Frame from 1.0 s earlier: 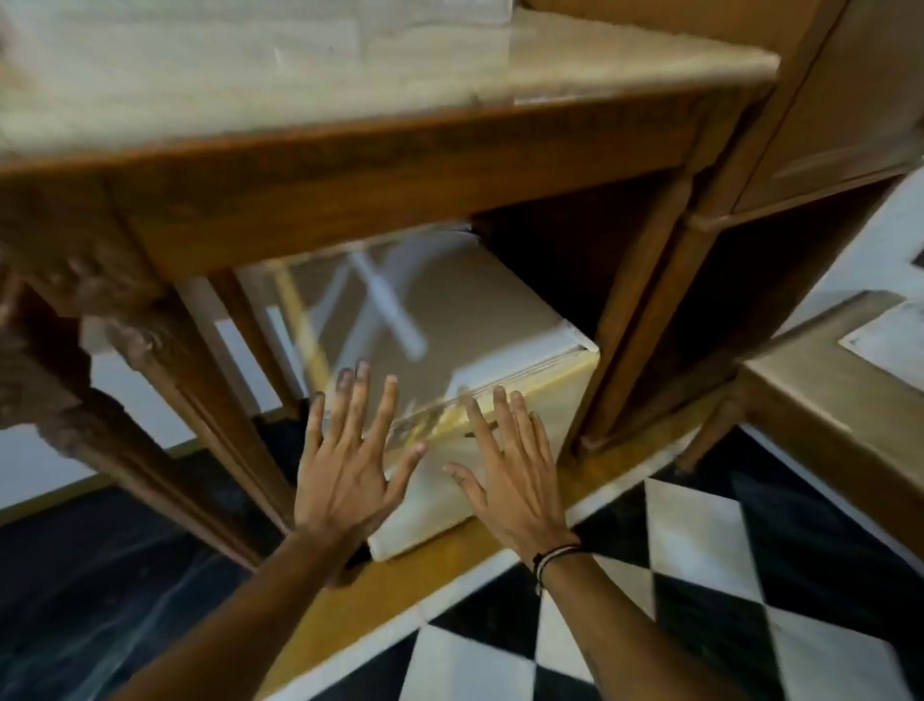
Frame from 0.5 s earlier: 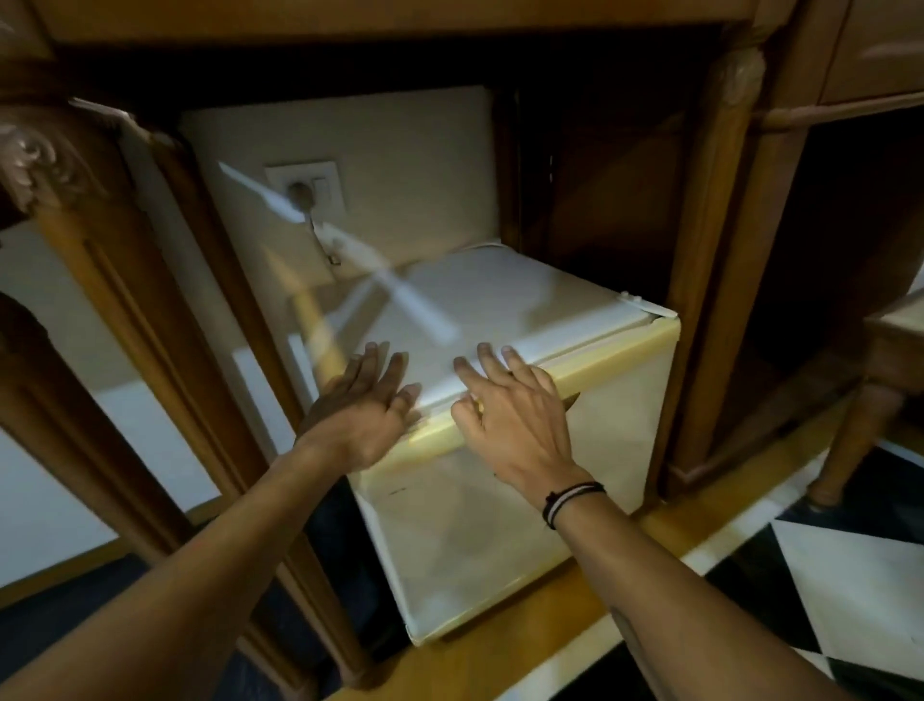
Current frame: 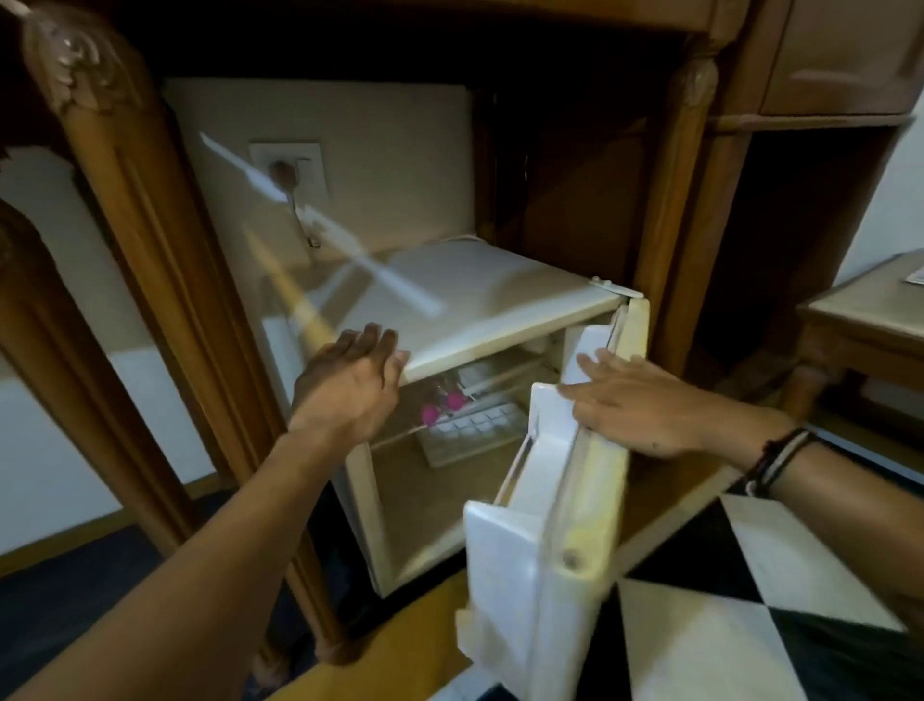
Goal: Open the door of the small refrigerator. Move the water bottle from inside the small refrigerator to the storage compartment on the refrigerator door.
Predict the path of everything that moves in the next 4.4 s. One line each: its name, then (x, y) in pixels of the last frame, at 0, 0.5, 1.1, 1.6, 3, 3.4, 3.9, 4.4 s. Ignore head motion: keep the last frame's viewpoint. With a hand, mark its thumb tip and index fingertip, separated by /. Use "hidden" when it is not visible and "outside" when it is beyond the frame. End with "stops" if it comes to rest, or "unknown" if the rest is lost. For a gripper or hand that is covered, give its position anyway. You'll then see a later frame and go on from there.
small refrigerator door: (563, 513) (788, 544) (755, 486) stops
pink-capped water bottle: hidden (641, 542) (658, 533) (644, 502) (612, 460) stops
pink-capped water bottle: (445, 387) (445, 387) (445, 387) (445, 387) (445, 387) (453, 391) (514, 399) (665, 482)
left hand: (399, 349)/(391, 337) (417, 350)/(390, 363) (413, 356)/(386, 348) (414, 357)/(385, 354) (407, 357)/(374, 350) (411, 352)/(382, 338) (411, 355)/(388, 356) (408, 354)/(376, 361)
right hand: (572, 399)/(557, 384) (744, 428)/(730, 401) (708, 538)/(695, 526) (699, 499)/(696, 506) (460, 409)/(469, 409) (459, 402)/(462, 405) (561, 376)/(558, 375) (648, 412)/(649, 396)

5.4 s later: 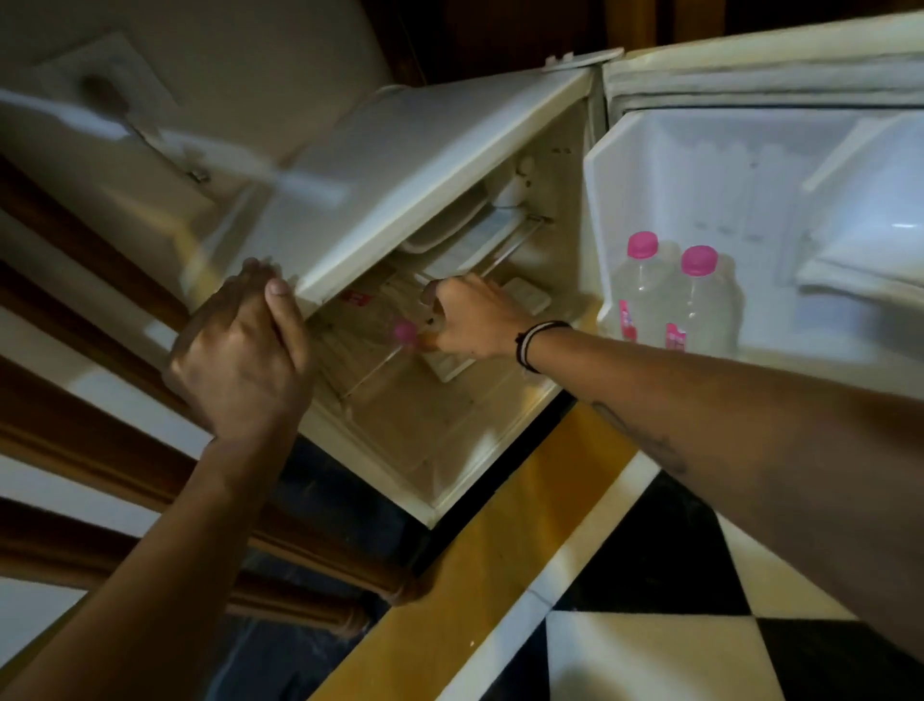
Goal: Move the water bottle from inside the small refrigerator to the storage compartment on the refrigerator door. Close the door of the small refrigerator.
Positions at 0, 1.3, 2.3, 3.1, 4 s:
small refrigerator door: (772, 231) (772, 231) (772, 231) (813, 335) (520, 406)
pink-capped water bottle: (371, 311) (726, 362) (767, 376) (668, 383) hidden
left hand: (255, 279)/(261, 273) (264, 278)/(267, 297) (264, 281)/(266, 286) (180, 304)/(210, 320) (247, 278)/(267, 301)
right hand: (400, 345)/(444, 328) (666, 257)/(651, 252) (693, 259)/(672, 240) (697, 145)/(707, 126) (440, 236)/(436, 177)

